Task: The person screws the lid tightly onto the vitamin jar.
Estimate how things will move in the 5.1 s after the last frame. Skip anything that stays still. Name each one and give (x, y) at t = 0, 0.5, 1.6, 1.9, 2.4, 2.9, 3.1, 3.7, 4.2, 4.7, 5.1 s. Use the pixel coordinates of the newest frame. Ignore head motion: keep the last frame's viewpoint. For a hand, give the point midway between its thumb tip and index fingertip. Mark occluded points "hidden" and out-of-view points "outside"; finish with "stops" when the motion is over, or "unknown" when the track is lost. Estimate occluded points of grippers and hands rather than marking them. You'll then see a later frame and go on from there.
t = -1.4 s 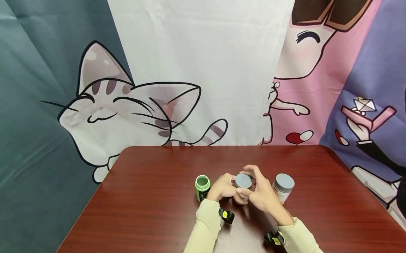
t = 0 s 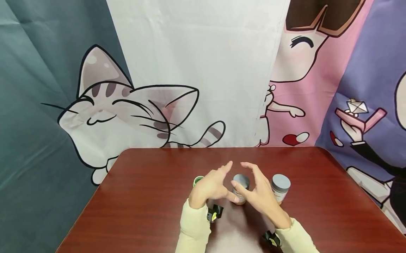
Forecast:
green jar lid: hidden (201, 215) (200, 220) (207, 217) (211, 190) (202, 181) (198, 182) (201, 181) stops
left hand: (236, 178) (211, 163) (204, 192) (203, 193) (204, 194) (204, 195) (202, 196) stops
right hand: (236, 174) (216, 202) (196, 222) (202, 218) (205, 188) (197, 179) (193, 180) (196, 181) (195, 182) (197, 177) (196, 181)

